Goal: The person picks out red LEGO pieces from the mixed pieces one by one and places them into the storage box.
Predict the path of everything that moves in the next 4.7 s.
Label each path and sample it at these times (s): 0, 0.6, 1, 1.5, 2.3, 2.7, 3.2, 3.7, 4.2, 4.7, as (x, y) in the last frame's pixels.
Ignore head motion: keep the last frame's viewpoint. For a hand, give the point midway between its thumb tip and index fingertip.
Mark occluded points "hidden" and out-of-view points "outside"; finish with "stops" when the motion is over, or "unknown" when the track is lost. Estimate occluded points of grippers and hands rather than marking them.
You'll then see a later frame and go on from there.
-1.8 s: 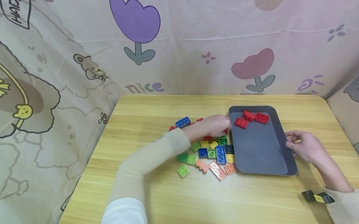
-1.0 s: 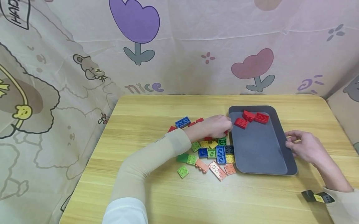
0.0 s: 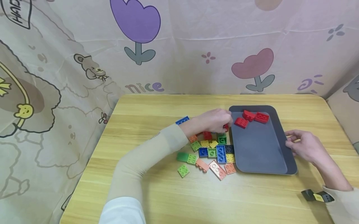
red LEGO brick: (226, 126) (234, 124) (242, 127) (248, 129) (259, 126) (261, 124) (267, 125) (267, 126) (267, 126) (263, 124)
left hand: (226, 131) (234, 128) (241, 132) (247, 134) (258, 130) (261, 128) (264, 127) stops

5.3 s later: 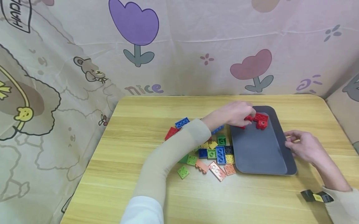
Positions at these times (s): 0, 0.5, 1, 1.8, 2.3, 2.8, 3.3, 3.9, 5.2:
red LEGO brick: (201, 124) (201, 124) (201, 124) (201, 124) (201, 124) (201, 124) (203, 124) (204, 124) (212, 120)
left hand: (250, 122) (245, 121) (238, 122) (217, 121) (210, 125) (207, 128) (203, 128) (204, 128) (211, 125)

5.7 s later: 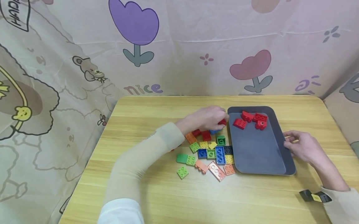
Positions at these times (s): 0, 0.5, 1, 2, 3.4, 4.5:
red LEGO brick: (222, 122) (234, 122) (241, 128) (242, 134) (241, 133) (239, 134)
left hand: (223, 125) (235, 127) (242, 132) (242, 139) (244, 136) (221, 126)

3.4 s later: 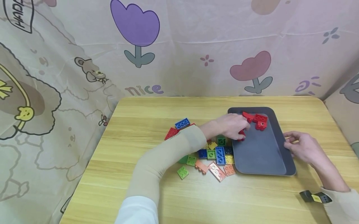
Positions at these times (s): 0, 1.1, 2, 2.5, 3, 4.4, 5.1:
red LEGO brick: (206, 136) (206, 136) (207, 135) (206, 136) (207, 136) (208, 134) (209, 129)
left hand: (245, 136) (221, 127) (209, 139) (208, 141) (208, 141) (207, 140) (209, 134)

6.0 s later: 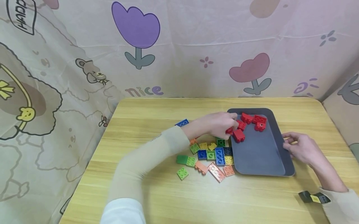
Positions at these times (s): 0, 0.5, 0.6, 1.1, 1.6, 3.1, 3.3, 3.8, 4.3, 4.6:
red LEGO brick: (229, 131) (241, 135) (243, 135) (251, 135) (255, 138) (254, 138) (253, 137) stops
left hand: (229, 136) (240, 141) (242, 141) (251, 140) (255, 143) (254, 143) (255, 141) (247, 135) (229, 127) (218, 124)

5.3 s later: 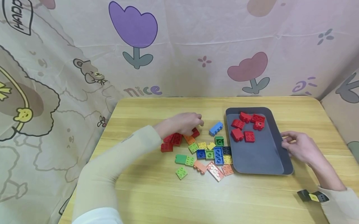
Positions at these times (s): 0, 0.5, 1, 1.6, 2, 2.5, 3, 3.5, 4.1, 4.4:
red LEGO brick: (195, 133) (195, 133) (195, 133) (196, 133) (197, 134) (199, 127) (204, 118) (216, 120) (231, 123) (238, 128)
left hand: (195, 131) (191, 134) (192, 136) (193, 135) (193, 135) (196, 129) (201, 119) (214, 120) (230, 124) (237, 128)

